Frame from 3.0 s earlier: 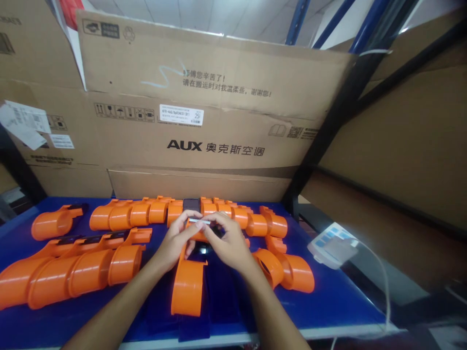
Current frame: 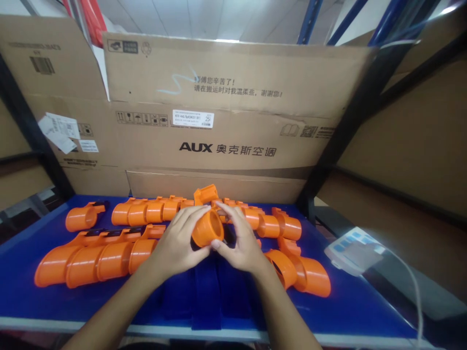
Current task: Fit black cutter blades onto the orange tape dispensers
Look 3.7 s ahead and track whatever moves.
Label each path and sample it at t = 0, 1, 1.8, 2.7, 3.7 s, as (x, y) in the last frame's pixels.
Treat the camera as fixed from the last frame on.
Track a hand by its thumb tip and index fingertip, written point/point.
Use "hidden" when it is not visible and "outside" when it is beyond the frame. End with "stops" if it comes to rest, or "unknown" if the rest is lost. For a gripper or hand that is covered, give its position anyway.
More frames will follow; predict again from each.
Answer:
orange tape dispenser: (207, 223) (103, 209) stops
orange tape dispenser: (82, 217) hidden (69, 198) (207, 235) (202, 250)
black cutter blade: (100, 203) hidden (87, 192) (229, 201) (205, 206)
left hand: (209, 241)/(210, 207) (97, 214)/(112, 195) (85, 192)/(74, 187) (209, 235)/(204, 217) (203, 216)/(200, 203)
right hand: (213, 237)/(218, 203) (222, 218)/(215, 215) (223, 218)/(216, 219) (222, 213)/(231, 193) (214, 223)/(211, 219)

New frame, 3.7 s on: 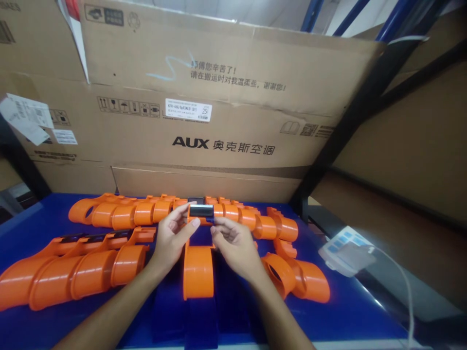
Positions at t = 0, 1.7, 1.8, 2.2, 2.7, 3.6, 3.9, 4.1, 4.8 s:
orange tape dispenser: (198, 262) hidden hidden (177, 264) (186, 266) (198, 283) (198, 276) (201, 278) (186, 290)
black cutter blade: (201, 210) hidden hidden (189, 207) (194, 211) (198, 222) (193, 216) (194, 218) (197, 224)
right hand: (210, 227)/(207, 223) (227, 232)/(222, 225) (227, 240)/(220, 236) (226, 253)/(219, 257) (215, 232)/(214, 219) (212, 232)/(207, 209) (214, 233)/(203, 213) (215, 232)/(204, 216) (220, 229)/(213, 228)

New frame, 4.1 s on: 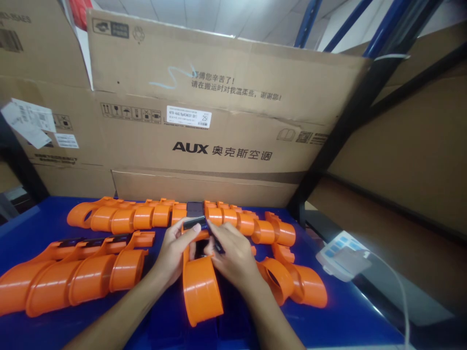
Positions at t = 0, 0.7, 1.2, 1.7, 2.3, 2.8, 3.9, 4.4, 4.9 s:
orange tape dispenser: (201, 282) (185, 292) (168, 261) (170, 259) (164, 259) (159, 259) (169, 267) (161, 264) (172, 272)
black cutter blade: (193, 223) (195, 228) (171, 210) (172, 210) (165, 208) (161, 207) (200, 213) (198, 241) hidden
left hand: (201, 224)/(201, 224) (196, 225)/(199, 229) (169, 207)/(171, 215) (170, 208)/(171, 209) unknown
right hand: (214, 237)/(203, 220) (219, 233)/(212, 232) (219, 227)/(217, 233) (213, 233)/(211, 233) (215, 228)/(213, 227) (193, 234)/(191, 234) (209, 218)/(207, 210) (195, 244)/(193, 238) (202, 225)/(200, 229)

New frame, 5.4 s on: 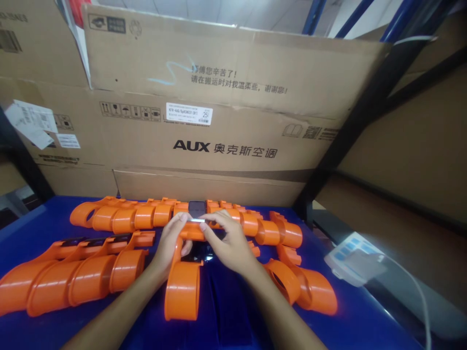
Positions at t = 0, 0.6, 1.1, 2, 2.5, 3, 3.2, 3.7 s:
orange tape dispenser: (183, 282) (193, 270) (180, 265) (173, 261) (181, 261) (193, 248) (202, 235) (122, 211)
silver metal blade: (196, 220) (199, 213) (219, 208) (221, 232) hidden hidden hidden hidden
left hand: (187, 214)/(192, 222) (196, 221)/(195, 214) (185, 215)/(183, 215) (177, 210)/(173, 220) (182, 215)/(179, 221) (177, 216)/(185, 199) (210, 268)/(197, 205) (125, 226)/(127, 195)
right hand: (203, 223)/(199, 220) (210, 214)/(208, 216) (230, 205)/(228, 209) (231, 235)/(232, 237) (227, 214)/(227, 222) (202, 271)/(193, 228) (207, 256)/(202, 215) (207, 249)/(199, 219)

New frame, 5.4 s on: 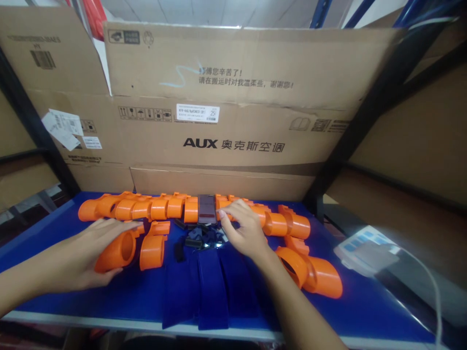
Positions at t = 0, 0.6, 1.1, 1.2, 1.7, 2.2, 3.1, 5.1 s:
orange tape dispenser: (118, 249) (197, 249) (210, 235) (216, 228) (219, 232) (220, 235) (221, 238) hidden
left hand: (121, 255)/(141, 227) (189, 267)/(218, 260) (192, 274)/(205, 247) (184, 297)/(195, 268) (164, 308)/(184, 299) (174, 322)/(188, 298) (174, 335)/(186, 291) unknown
right hand: (221, 213)/(219, 219) (228, 206)/(219, 196) (228, 201)/(229, 194) (236, 197)/(237, 190) (240, 196)/(240, 189) (240, 197)/(240, 190) (239, 198)/(239, 190) (216, 218)/(216, 212)

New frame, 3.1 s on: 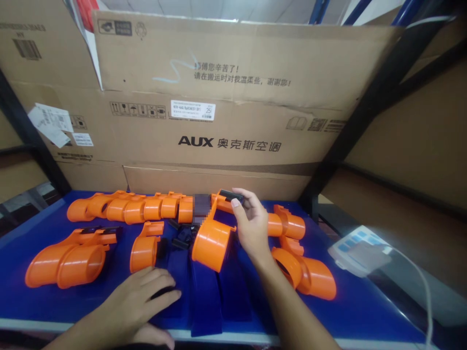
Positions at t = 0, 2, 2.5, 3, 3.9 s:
orange tape dispenser: (212, 239) hidden hidden (184, 236) (201, 259)
small dark blue plastic piece: hidden hidden hidden (190, 186) (209, 210)
right hand: (233, 198)/(233, 190) (209, 219)/(209, 213) (189, 247)/(189, 242) (211, 213)/(208, 208) (214, 218)/(209, 206)

